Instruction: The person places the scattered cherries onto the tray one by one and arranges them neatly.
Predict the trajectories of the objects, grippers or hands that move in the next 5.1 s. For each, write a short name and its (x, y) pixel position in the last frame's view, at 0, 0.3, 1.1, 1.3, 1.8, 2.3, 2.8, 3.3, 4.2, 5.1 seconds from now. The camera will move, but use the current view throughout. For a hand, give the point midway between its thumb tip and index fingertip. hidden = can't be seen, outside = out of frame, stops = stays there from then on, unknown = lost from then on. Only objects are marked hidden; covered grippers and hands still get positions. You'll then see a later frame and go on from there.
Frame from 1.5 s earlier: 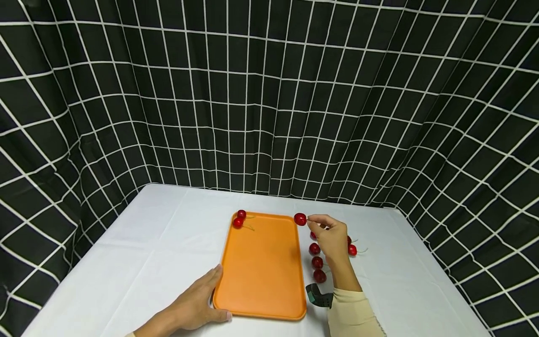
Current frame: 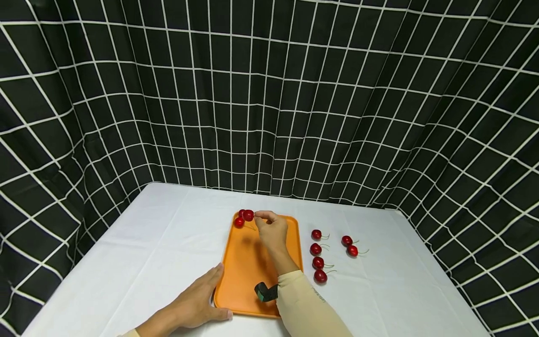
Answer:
dark red cherry: (248, 215) (246, 219) (239, 228) (238, 229) stops
right hand: (259, 217) (257, 220) (250, 227) (250, 228) (248, 229) (250, 229) (256, 215) (271, 213) (314, 213) (367, 222)

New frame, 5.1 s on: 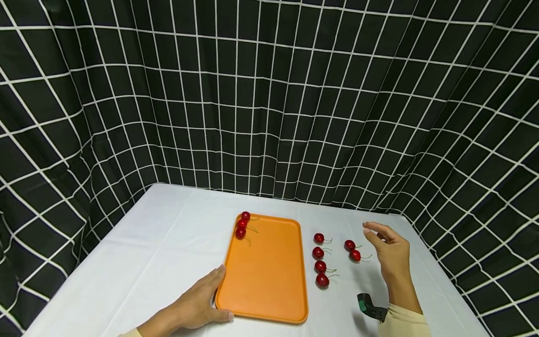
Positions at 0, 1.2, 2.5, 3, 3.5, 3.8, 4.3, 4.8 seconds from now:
bright red cherry: (355, 256) (355, 256) (360, 251) (359, 237) (340, 227) (329, 222) (311, 218) (293, 217)
right hand: (370, 226) (369, 253) (370, 255) (370, 240) (353, 230) (342, 225) (323, 221) (305, 219)

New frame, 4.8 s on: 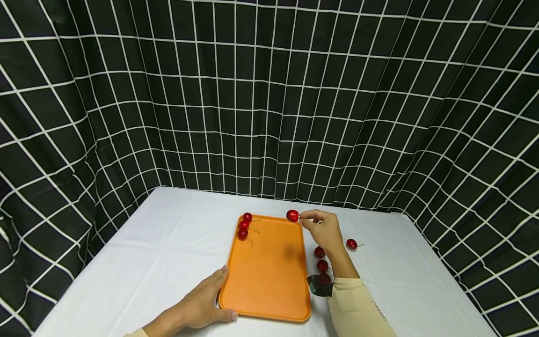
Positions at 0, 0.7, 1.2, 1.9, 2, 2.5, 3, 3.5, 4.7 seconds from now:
bright red cherry: (292, 215) (264, 218) (252, 221) (239, 236) (239, 238) (240, 243) stops
right hand: (305, 218) (276, 221) (265, 224) (252, 238) (250, 239) (252, 244) (251, 244) (251, 243) (276, 222)

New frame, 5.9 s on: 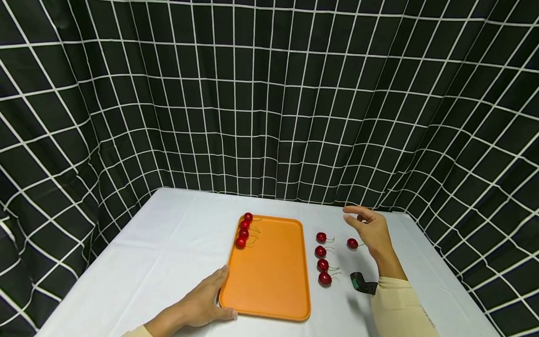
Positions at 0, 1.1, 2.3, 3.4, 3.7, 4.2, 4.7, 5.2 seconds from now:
dark red cherry: (352, 243) (352, 243) (353, 242) (333, 213) (317, 212) (292, 207) (272, 212) (256, 216)
right hand: (351, 213) (366, 241) (365, 247) (346, 218) (331, 217) (305, 212) (285, 216) (268, 220)

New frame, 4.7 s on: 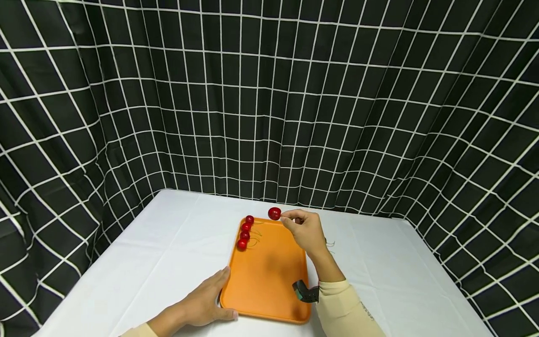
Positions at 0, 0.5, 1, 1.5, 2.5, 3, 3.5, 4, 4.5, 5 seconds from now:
dark red cherry: (275, 213) (259, 217) (248, 228) (242, 240) (239, 253) stops
right hand: (287, 218) (270, 222) (259, 231) (254, 243) (251, 254) (256, 252) (272, 243) (294, 238) (326, 238) (342, 258)

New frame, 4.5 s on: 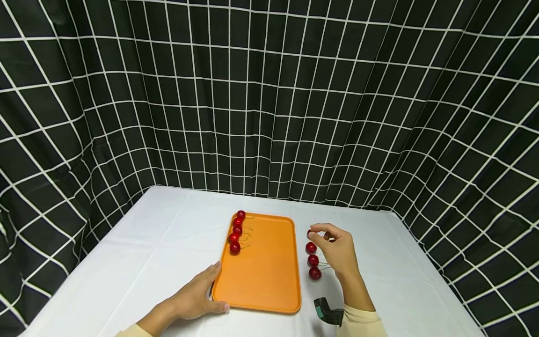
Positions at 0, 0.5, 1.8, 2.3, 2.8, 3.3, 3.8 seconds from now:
dark red cherry: (315, 273) (315, 273) (316, 271) (317, 268) (315, 248) (290, 238) (266, 235)
right hand: (316, 231) (332, 250) (328, 273) (331, 270) (328, 252) (304, 242) (280, 239)

